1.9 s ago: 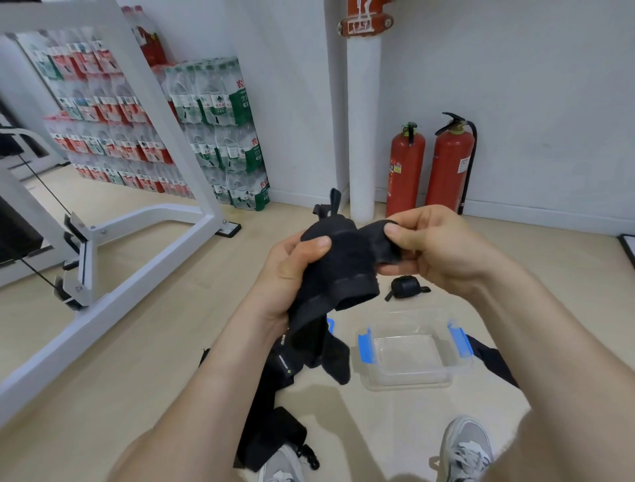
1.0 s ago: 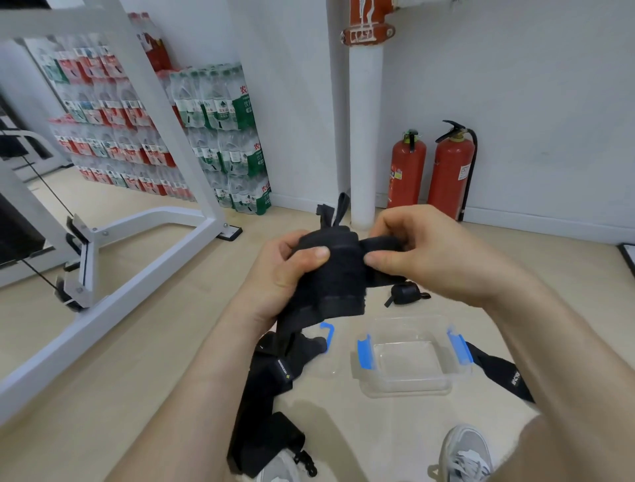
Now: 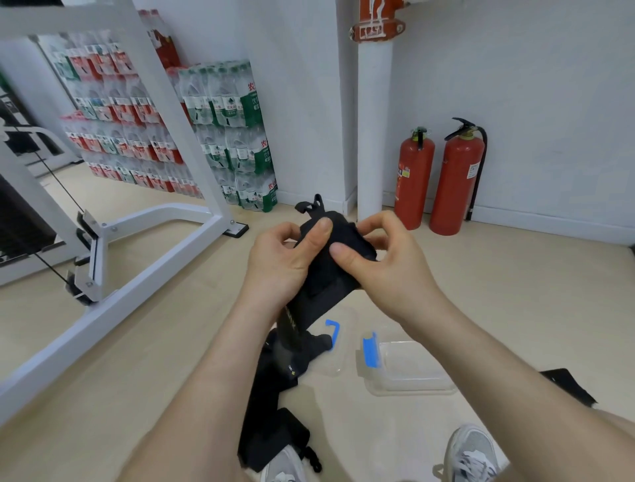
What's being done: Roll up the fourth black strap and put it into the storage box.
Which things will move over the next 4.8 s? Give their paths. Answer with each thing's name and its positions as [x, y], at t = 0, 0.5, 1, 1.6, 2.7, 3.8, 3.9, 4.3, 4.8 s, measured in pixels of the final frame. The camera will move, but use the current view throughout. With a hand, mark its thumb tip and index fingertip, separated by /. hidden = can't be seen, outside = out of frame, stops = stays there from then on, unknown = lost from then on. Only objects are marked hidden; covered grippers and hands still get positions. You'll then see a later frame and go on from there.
black wrist strap with yellow XUEYING lettering: [327, 263] [326, 253] [330, 249] [353, 257] [340, 257] [356, 260] [351, 261] [352, 263] [356, 266]
left hand: [341, 230]/[321, 250] [313, 253]/[322, 245] [323, 222]/[341, 240] [344, 272]/[339, 264] [317, 249]/[306, 253] [329, 239]/[328, 237] [325, 242]/[324, 239] [328, 248]/[325, 241] [333, 246]/[337, 236]
right hand: [336, 242]/[357, 235] [353, 231]/[341, 228] [350, 237]/[330, 251] [355, 223]/[345, 229] [357, 225]/[342, 234] [354, 262]/[346, 238] [355, 272]/[342, 243] [361, 282]/[333, 236] [372, 290]/[333, 241]

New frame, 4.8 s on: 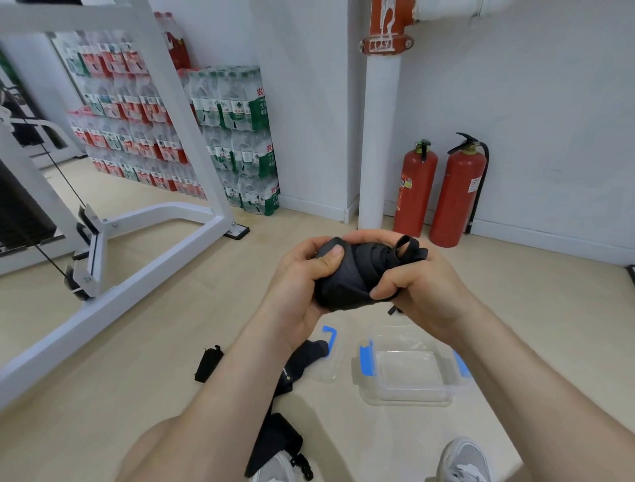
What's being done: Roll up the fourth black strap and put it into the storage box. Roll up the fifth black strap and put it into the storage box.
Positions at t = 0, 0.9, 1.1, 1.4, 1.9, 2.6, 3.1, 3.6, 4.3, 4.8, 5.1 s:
black wrist strap with yellow XUEYING lettering: [357, 273] [335, 278] [339, 285] [339, 315] outside stops
black wrist strap with white logo: [550, 398] [550, 398] [550, 398] [550, 398] [550, 398] [550, 398] [526, 389] [528, 428] [405, 321] [334, 392] [326, 384]
left hand: [339, 253]/[343, 243] [331, 237]/[325, 266] [330, 243]/[331, 265] [334, 271]/[333, 297] [303, 297]/[316, 293] [458, 383]/[478, 397] [489, 426]/[501, 428] [521, 415]/[523, 424] [381, 325]/[385, 324] [260, 391]/[262, 378] [265, 359]/[269, 340]
right hand: [378, 297]/[341, 247] [352, 242]/[355, 277] [331, 245]/[328, 274] [328, 300]/[336, 318] [350, 314]/[344, 307] [625, 355]/[604, 351] [550, 427]/[549, 396] [528, 423]/[520, 412] [411, 303]/[417, 300] [332, 363]/[332, 367] [323, 367]/[321, 361]

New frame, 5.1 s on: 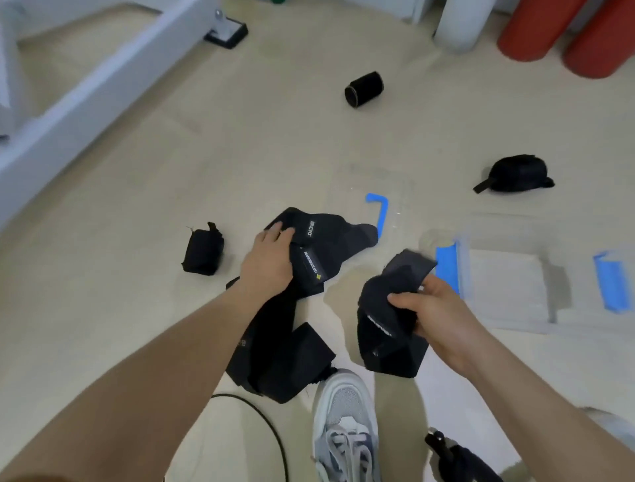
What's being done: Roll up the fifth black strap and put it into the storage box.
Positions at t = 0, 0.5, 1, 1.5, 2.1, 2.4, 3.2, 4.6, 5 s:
black wrist strap with white logo: [389, 318] [398, 321] [458, 342] hidden hidden hidden hidden hidden hidden
black wrist strap with white logo: [317, 245] [325, 244] [394, 241] hidden hidden hidden hidden hidden hidden
left hand: [285, 256]/[289, 227] [290, 234]/[292, 238] [499, 36]/[501, 93] unknown
right hand: [388, 294]/[383, 281] [396, 273]/[381, 277] [410, 195]/[400, 141] unknown

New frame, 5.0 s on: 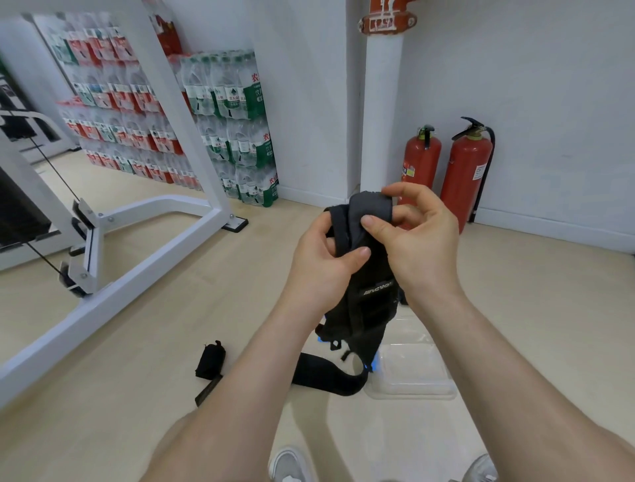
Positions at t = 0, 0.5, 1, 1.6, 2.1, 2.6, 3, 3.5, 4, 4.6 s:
black wrist strap with white logo: [374, 290] [366, 305] [363, 310] [372, 282] [373, 276] [354, 320] [366, 296] [365, 263] [349, 274] [340, 280]
black wrist strap with white logo: [338, 283] [344, 310] [347, 322] [352, 306] [353, 295] [337, 339] [346, 296] [360, 288] [332, 298] [335, 300]
left hand: [365, 252]/[359, 217] [337, 227]/[339, 225] [349, 214]/[356, 249] [365, 238]/[366, 235] [363, 243]/[366, 237] [355, 234]/[367, 231] [312, 223]/[313, 214] [351, 238]/[355, 236] [343, 245]/[341, 231] [342, 266]/[348, 240]
right hand: [365, 218]/[381, 190] [359, 224]/[348, 237] [362, 229]/[362, 237] [383, 215]/[377, 225] [372, 220]/[373, 221] [349, 271]/[345, 255] [357, 281]/[340, 272] [369, 231]/[362, 224] [361, 254]/[357, 233] [353, 262]/[333, 243]

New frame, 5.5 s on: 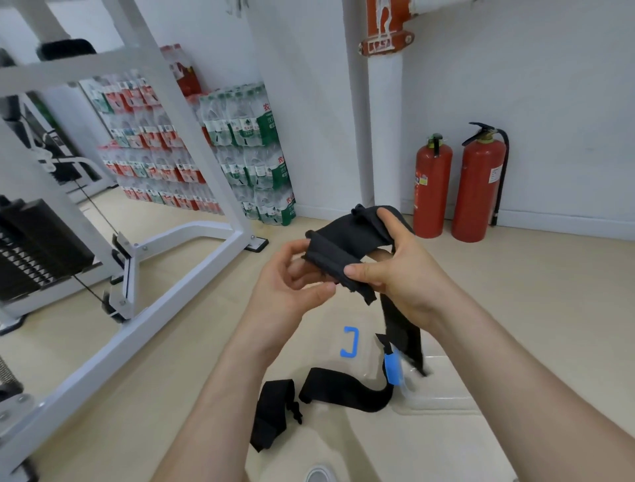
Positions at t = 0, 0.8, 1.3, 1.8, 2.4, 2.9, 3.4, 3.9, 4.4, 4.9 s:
black wrist strap with white logo: [349, 246] [345, 254] [342, 266] [336, 261] [333, 267] [334, 261] [339, 268] [344, 262] [345, 256] [348, 265]
black wrist strap with white logo: [349, 246] [345, 254] [342, 266] [336, 261] [333, 267] [334, 261] [339, 268] [344, 262] [345, 256] [348, 265]
left hand: [334, 286]/[320, 246] [327, 277]/[319, 264] [332, 301]/[331, 279] [329, 288]/[317, 281] [337, 301]/[333, 278] [329, 279]/[320, 271] [339, 308]/[328, 283] [343, 316]/[337, 291] [331, 295]/[314, 287] [339, 314]/[340, 281]
right hand: [341, 278]/[365, 215] [339, 279]/[359, 220] [346, 289]/[336, 243] [338, 290]/[337, 233] [346, 285]/[331, 243] [341, 284]/[343, 225] [351, 284]/[343, 236] [356, 271]/[373, 216] [343, 272]/[392, 199] [352, 293]/[348, 228]

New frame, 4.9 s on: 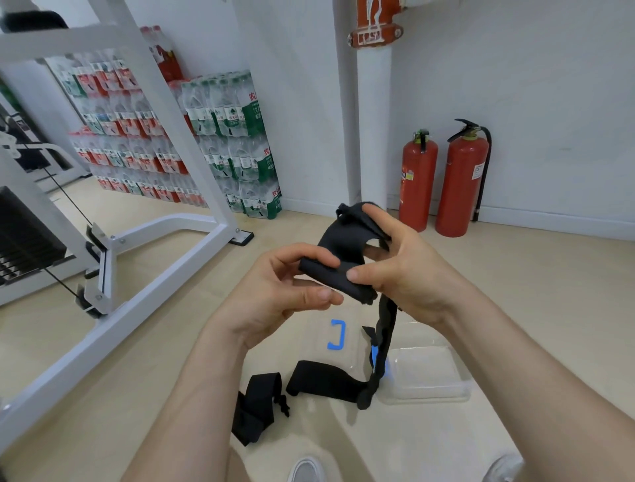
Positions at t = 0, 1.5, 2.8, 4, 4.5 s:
black wrist strap with white logo: [344, 253] [335, 252] [336, 262] stops
black wrist strap with white logo: [344, 253] [335, 252] [336, 262] stops
left hand: [336, 302]/[337, 269] [333, 268]/[319, 265] [332, 293]/[333, 271] [335, 279]/[328, 263] [338, 264]/[327, 256]
right hand: [348, 281]/[343, 217] [339, 270]/[345, 214] [343, 276]/[333, 241] [345, 271]/[336, 235] [337, 278]/[335, 233]

